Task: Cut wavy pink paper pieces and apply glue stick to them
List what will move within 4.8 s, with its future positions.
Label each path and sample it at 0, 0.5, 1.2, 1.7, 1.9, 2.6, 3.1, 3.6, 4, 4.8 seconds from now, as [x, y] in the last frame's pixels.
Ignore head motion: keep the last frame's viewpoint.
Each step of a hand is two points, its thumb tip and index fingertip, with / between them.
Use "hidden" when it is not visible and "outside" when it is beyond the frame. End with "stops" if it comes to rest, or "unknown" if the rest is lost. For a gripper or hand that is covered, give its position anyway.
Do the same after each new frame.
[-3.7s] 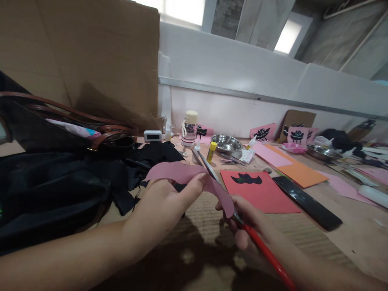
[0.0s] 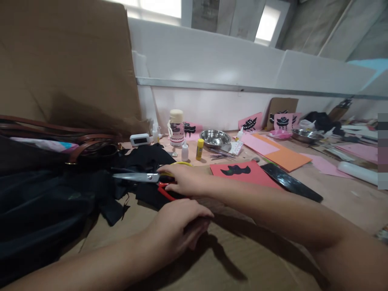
wavy pink paper strip: [197, 233] [199, 212] [203, 219] [206, 230] [200, 223] [200, 219] [200, 221] hidden hidden [206, 224]
yellow glue stick: [199, 149] [199, 149] [211, 148] [228, 177] [228, 181] [224, 184] [218, 204] [207, 229] [208, 237] [223, 230]
yellow glue stick cap: [200, 143] [200, 143] [212, 141] [223, 171] [222, 176] [216, 174] [210, 201] [200, 229] [201, 238] [194, 226]
left hand: [203, 216]/[212, 220] [193, 210]/[206, 192] [206, 270]/[220, 250] [198, 229]/[197, 219] [197, 231]/[190, 226] [190, 220]/[186, 224] [199, 216]/[194, 207] [222, 262]/[197, 224] [220, 260]/[198, 236] [214, 225]/[205, 252]
right hand: [167, 186]/[157, 172] [203, 152]/[205, 150] [204, 144]/[205, 146] [223, 178]/[219, 180] [220, 189]/[218, 185] [215, 180]/[212, 185] [209, 217]/[202, 204] [205, 242]/[199, 230] [210, 250]/[207, 238] [232, 226]/[216, 216]

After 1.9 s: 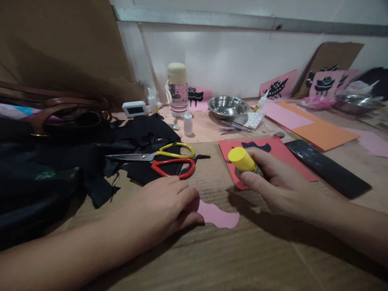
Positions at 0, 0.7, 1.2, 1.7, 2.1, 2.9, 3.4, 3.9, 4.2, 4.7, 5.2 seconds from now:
wavy pink paper strip: [203, 210] [202, 206] [202, 211] hidden hidden [210, 238] stops
yellow glue stick: [247, 164] [238, 166] [228, 192] [212, 221] [212, 228] [236, 239] [226, 199] [225, 206] [221, 207] [219, 201] [213, 203]
yellow glue stick cap: [239, 157] [229, 152] [218, 188] [202, 225] [203, 231] [191, 234] [182, 148] stops
left hand: [199, 217]/[191, 210] [192, 204]/[186, 209] [202, 202]/[196, 191] [229, 269]/[198, 212] [226, 262]/[199, 226] [222, 232]/[207, 257] [172, 153]/[174, 134] [212, 204]/[206, 199] [213, 194]/[195, 194] [211, 186]/[195, 187] [211, 196]/[196, 189]
right hand: [233, 173]/[230, 167] [226, 160]/[221, 165] [215, 208]/[207, 189] [208, 234]/[201, 219] [213, 239]/[210, 226] [253, 237]/[225, 211] [224, 208]/[205, 192] [219, 227]/[202, 191] [234, 230]/[227, 211] [231, 217]/[220, 197] [221, 228]/[208, 189]

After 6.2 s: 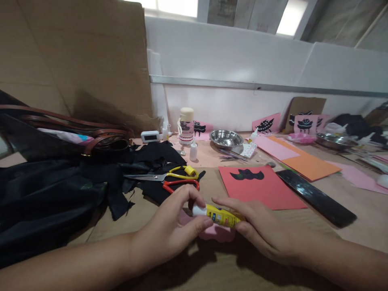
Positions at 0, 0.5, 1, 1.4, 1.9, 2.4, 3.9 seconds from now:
wavy pink paper strip: [212, 232] [212, 232] [212, 232] [212, 232] [212, 232] [212, 232] [216, 224]
yellow glue stick: [218, 216] [219, 214] [219, 216] [218, 215] [219, 215] [222, 226] [238, 190]
left hand: [211, 216]/[201, 210] [209, 216]/[201, 209] [211, 213]/[202, 210] [211, 210]/[205, 208] [214, 220]/[205, 210] [214, 233]/[208, 218] outside/[221, 245]
right hand: [229, 226]/[207, 202] [230, 216]/[208, 201] [225, 231]/[206, 200] [220, 236]/[205, 203] [225, 226]/[207, 198] [227, 244]/[213, 220] [230, 182]/[235, 188]

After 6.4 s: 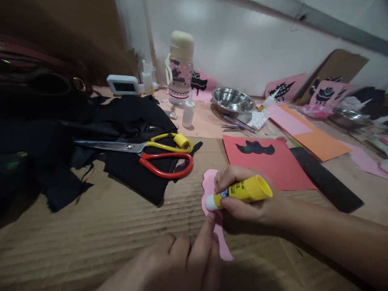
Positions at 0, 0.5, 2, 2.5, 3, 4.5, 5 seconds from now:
yellow glue stick: [239, 192] [245, 171] [242, 169] [241, 187] [232, 167] [230, 175] [235, 175]
right hand: [216, 205]/[221, 197] [219, 175]/[222, 169] [220, 172]/[222, 163] [222, 187]/[221, 187] [216, 169]/[216, 163] [212, 179]/[211, 173] [218, 181]/[217, 174]

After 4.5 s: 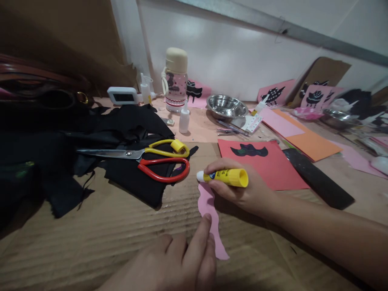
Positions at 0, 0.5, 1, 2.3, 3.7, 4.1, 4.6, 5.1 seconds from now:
yellow glue stick: [223, 177] [227, 177] [235, 163] [227, 175] [215, 183] [222, 174] [220, 184] [225, 184]
left hand: [193, 251]/[209, 237] [194, 255]/[209, 240] [207, 235]/[215, 247] [193, 246]/[205, 224] [189, 243]/[202, 228] [188, 246]/[202, 230] [212, 276]/[216, 229] [199, 255]/[199, 225]
right hand: [206, 181]/[206, 175] [211, 182]/[211, 176] [225, 161]/[220, 160] [216, 178]/[214, 171] [205, 191]/[201, 182] [211, 178]/[212, 171] [210, 188]/[208, 182] [216, 187]/[213, 182]

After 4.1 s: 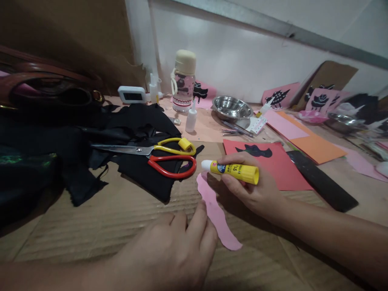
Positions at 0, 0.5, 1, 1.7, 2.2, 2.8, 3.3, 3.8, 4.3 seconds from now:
wavy pink paper strip: [216, 213] [217, 207] [219, 212] [220, 215] [219, 216] [228, 206] [228, 217] [231, 221] [236, 222]
yellow glue stick: [230, 171] [228, 180] [234, 181] [216, 191] [218, 192] [226, 160] stops
left hand: [196, 238]/[208, 225] [218, 267]/[221, 224] [205, 247]/[205, 220] [206, 243]/[205, 219] [209, 239]/[204, 220] [203, 243]/[212, 218] [203, 258]/[216, 221] [198, 259]/[216, 227] [208, 272]/[223, 235]
right hand: [218, 175]/[220, 168] [217, 184]/[216, 179] [223, 184]/[221, 179] [210, 200]/[205, 192] [214, 199]/[210, 190] [220, 182]/[212, 167] [221, 169]/[206, 146] [221, 175]/[206, 159] [254, 182]/[244, 187]

